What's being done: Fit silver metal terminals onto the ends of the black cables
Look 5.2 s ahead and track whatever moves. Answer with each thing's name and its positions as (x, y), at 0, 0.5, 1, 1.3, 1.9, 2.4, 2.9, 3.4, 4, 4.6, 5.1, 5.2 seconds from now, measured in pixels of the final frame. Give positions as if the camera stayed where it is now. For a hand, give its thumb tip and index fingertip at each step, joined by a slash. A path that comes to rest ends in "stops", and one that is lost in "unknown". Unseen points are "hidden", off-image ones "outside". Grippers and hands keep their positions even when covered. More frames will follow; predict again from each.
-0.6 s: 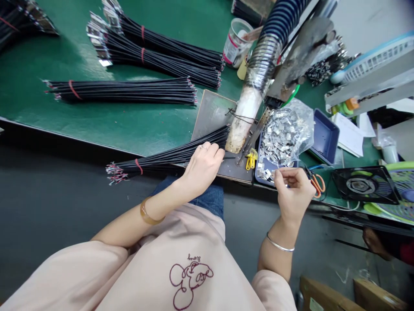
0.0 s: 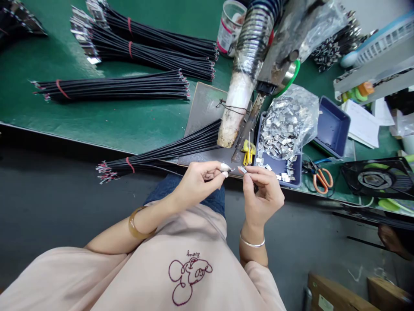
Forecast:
silver metal terminal: (242, 169) (234, 174) (235, 171) (233, 171) (232, 166) (233, 164) (234, 164) (233, 166) (230, 171) (231, 162) (235, 163) (236, 170)
left hand: (227, 174)/(230, 176) (229, 181)/(227, 184) (231, 173)/(227, 177) (230, 169)/(230, 174) (228, 166)/(228, 172) (226, 164)/(227, 171) (226, 166)/(231, 169) (226, 166)/(228, 172) (228, 170)/(224, 178) (224, 163)/(234, 165) (225, 168)/(230, 171) (230, 173)/(231, 179)
right hand: (245, 175)/(245, 176) (240, 177)/(240, 179) (239, 179)/(238, 178) (240, 177)/(239, 177) (234, 178)/(235, 180) (234, 173)/(235, 173) (234, 173)/(235, 173) (234, 173)/(235, 174) (232, 179)/(231, 178) (233, 168)/(234, 167) (234, 172)/(235, 172) (238, 174)/(238, 173)

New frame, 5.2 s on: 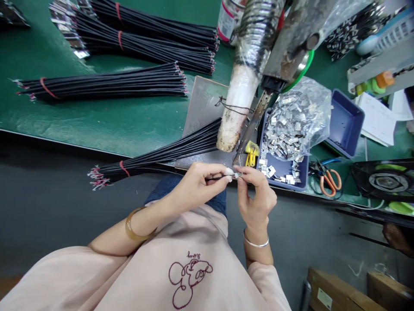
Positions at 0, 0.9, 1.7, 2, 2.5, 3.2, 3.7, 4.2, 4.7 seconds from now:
single black cable: (214, 179) (210, 176) (210, 174) (212, 169) (213, 169) hidden hidden hidden hidden
silver metal terminal: (237, 175) (234, 173) (233, 174) (234, 167) (233, 168) hidden hidden hidden hidden
single black cable: hidden hidden hidden hidden hidden hidden (223, 183) (212, 177) (212, 176)
silver metal terminal: hidden hidden hidden hidden hidden hidden hidden (283, 164) (233, 171)
thin silver solder wire: hidden (261, 158) (251, 152) (250, 148) (251, 146) (281, 142) hidden hidden hidden
left hand: (230, 179)/(232, 185) (227, 177)/(227, 184) (226, 175)/(227, 180) (226, 169)/(225, 177) (224, 169)/(224, 177) (220, 171)/(223, 173) (225, 181)/(227, 181) (227, 179)/(226, 182) (232, 178)/(230, 182)
right hand: (239, 179)/(239, 179) (259, 188)/(262, 189) (254, 182)/(259, 178) (235, 176)/(236, 177) (232, 177)/(234, 182) (284, 173)/(288, 176) (279, 164)/(279, 167) (285, 169)/(286, 173) (236, 176)/(233, 176)

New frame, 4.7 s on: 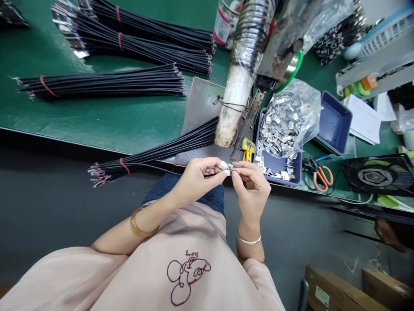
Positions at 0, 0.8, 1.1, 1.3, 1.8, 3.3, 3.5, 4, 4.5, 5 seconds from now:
single black cable: (211, 171) (216, 178) (215, 180) (218, 182) (210, 172) (213, 164) (213, 161) (213, 163) (214, 165) (215, 170)
silver metal terminal: (231, 167) (232, 171) (232, 171) (233, 172) (242, 164) (232, 160) (232, 159) (232, 161) (232, 163) (234, 170)
left hand: (229, 173)/(227, 177) (228, 175)/(228, 181) (229, 177)/(232, 179) (229, 179)/(230, 182) (227, 174)/(224, 180) (226, 165)/(230, 168) (225, 163)/(231, 166) (225, 165)/(228, 168) (224, 167)/(228, 170) (224, 171)/(229, 175)
right hand: (233, 171)/(231, 171) (235, 177)/(232, 175) (235, 177)/(234, 177) (236, 179)/(234, 178) (249, 176)/(245, 172) (232, 170)/(232, 171) (231, 170)/(230, 171) (230, 170)/(231, 171) (231, 169)/(232, 169) (240, 170)/(242, 170)

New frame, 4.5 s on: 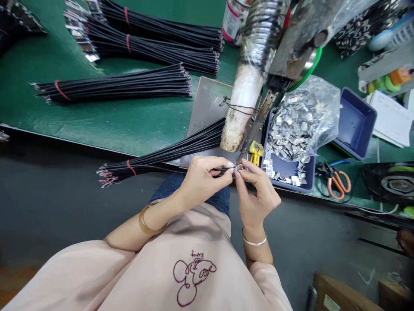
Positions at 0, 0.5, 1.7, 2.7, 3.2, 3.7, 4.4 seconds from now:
black cable bundle with red band: (167, 154) (167, 154) (167, 154) (167, 154) (167, 154) (167, 154) (159, 171)
thin silver solder wire: hidden hidden hidden (258, 143) (264, 151) hidden hidden
left hand: (230, 171)/(234, 175) (230, 176)/(235, 180) (234, 173)/(230, 179) (235, 174)/(229, 180) (214, 219)/(219, 203) (168, 176)/(167, 168) (155, 213)/(158, 209)
right hand: (237, 174)/(238, 174) (246, 175)/(249, 176) (239, 177)/(240, 181) (240, 178)/(240, 183) (273, 192)/(276, 187) (190, 193)/(194, 177) (169, 203)/(171, 196)

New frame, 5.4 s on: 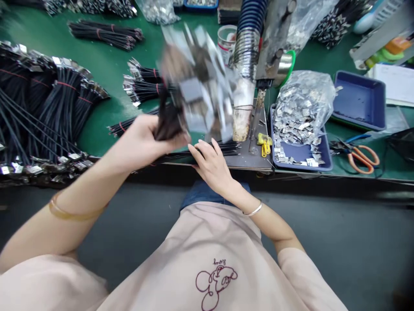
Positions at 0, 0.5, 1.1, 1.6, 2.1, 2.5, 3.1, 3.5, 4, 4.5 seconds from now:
black cable bundle with red band: (191, 146) (192, 135) (191, 145) stops
single black cable: hidden hidden hidden hidden hidden hidden hidden (243, 171) (232, 166) (232, 166)
silver metal terminal: hidden hidden hidden hidden hidden hidden (295, 149) (278, 147) (249, 160) (249, 161)

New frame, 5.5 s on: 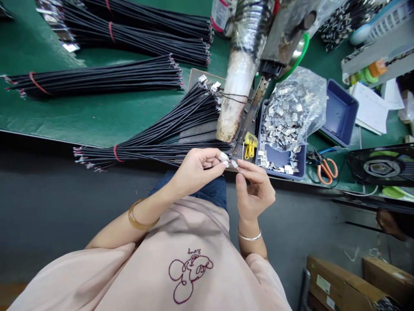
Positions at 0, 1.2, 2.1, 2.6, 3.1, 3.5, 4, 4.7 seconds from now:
single black cable: (211, 162) (215, 159) (215, 162) (211, 161) (211, 155) (215, 161) (211, 174) (212, 170)
left hand: (228, 165)/(227, 169) (228, 160)/(228, 164) (227, 163)/(227, 168) (227, 162)/(222, 174) (228, 157)/(229, 165) (228, 164)/(227, 172) (225, 173)/(225, 182) (225, 170)/(223, 178)
right hand: (238, 175)/(239, 173) (235, 166)/(235, 166) (234, 170)/(235, 171) (236, 166)/(235, 166) (234, 163)/(234, 163) (237, 168)/(237, 168) (255, 172)/(258, 173) (276, 176)/(274, 174)

